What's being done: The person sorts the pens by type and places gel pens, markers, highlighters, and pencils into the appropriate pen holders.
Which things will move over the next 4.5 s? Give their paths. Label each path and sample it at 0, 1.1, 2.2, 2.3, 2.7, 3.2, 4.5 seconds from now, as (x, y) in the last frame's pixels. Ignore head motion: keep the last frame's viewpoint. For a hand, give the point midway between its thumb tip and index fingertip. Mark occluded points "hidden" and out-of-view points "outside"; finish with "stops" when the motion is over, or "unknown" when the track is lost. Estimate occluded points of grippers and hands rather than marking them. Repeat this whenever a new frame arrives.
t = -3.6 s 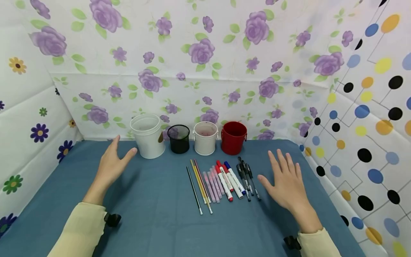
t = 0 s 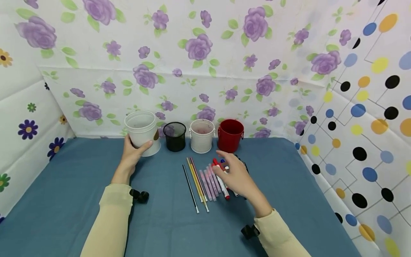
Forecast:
dark green pencil: (190, 188) (190, 188) (188, 189) (188, 188) (187, 188) (182, 182) (174, 134)
right hand: (212, 159) (185, 175) (185, 181) (185, 182) (182, 183) (178, 177) (173, 133)

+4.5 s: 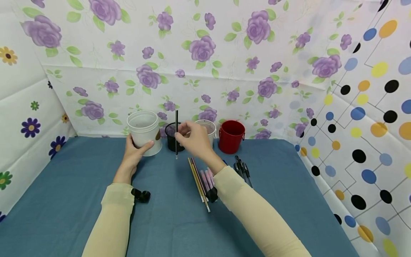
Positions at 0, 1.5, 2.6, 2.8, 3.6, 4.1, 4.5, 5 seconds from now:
dark green pencil: (177, 134) (156, 95) (149, 110) (150, 113) (137, 121) stops
right hand: (176, 133) (156, 95) (150, 107) (151, 110) (164, 115) (176, 125) (184, 136) (187, 154)

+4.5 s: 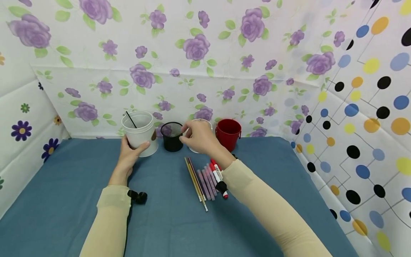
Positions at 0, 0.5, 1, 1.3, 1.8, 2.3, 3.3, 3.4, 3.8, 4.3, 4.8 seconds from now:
yellow pencil: (193, 179) (193, 179) (193, 179) (193, 179) (193, 179) (189, 180) (184, 181) (183, 180) (177, 173) (173, 162) (171, 150)
right hand: (179, 136) (183, 154) (186, 165) (187, 169) (187, 173) (187, 174) (180, 177) (178, 176) (174, 170) (171, 160) (171, 149)

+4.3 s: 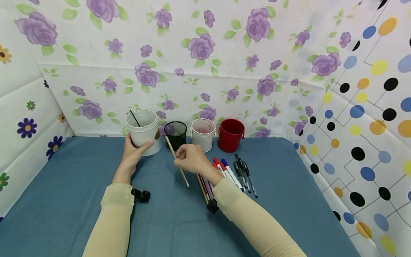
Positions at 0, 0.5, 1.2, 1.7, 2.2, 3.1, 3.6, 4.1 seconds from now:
yellow pencil: (177, 161) (175, 149) (170, 129) (165, 116) (159, 100) (153, 99) (150, 105) (148, 110)
right hand: (175, 159) (174, 148) (169, 129) (165, 117) (159, 102) (153, 100) (150, 105) (148, 110)

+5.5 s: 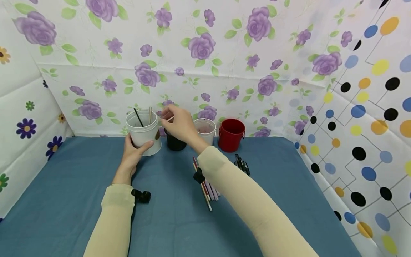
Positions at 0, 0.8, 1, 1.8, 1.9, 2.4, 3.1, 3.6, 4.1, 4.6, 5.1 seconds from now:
yellow pencil: (203, 188) (203, 188) (203, 188) (203, 188) (203, 188) (198, 189) (196, 188) (193, 189) (190, 181) (182, 162) (175, 141)
right hand: (161, 118) (186, 149) (190, 156) (195, 172) (195, 173) (195, 175) (193, 178) (188, 181) (186, 175) (183, 156) (178, 135)

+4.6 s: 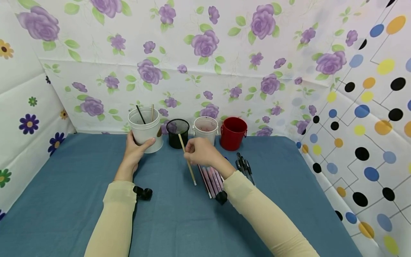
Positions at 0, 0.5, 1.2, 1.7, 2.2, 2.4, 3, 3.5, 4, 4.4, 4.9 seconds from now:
yellow pencil: (187, 160) (181, 138) (175, 116) (172, 103) (164, 93) (160, 92) (149, 95) (152, 103) (140, 117) stops
right hand: (185, 154) (181, 133) (175, 113) (171, 102) (162, 93) (158, 91) (150, 94) (149, 102) (149, 107) (155, 108) (175, 120)

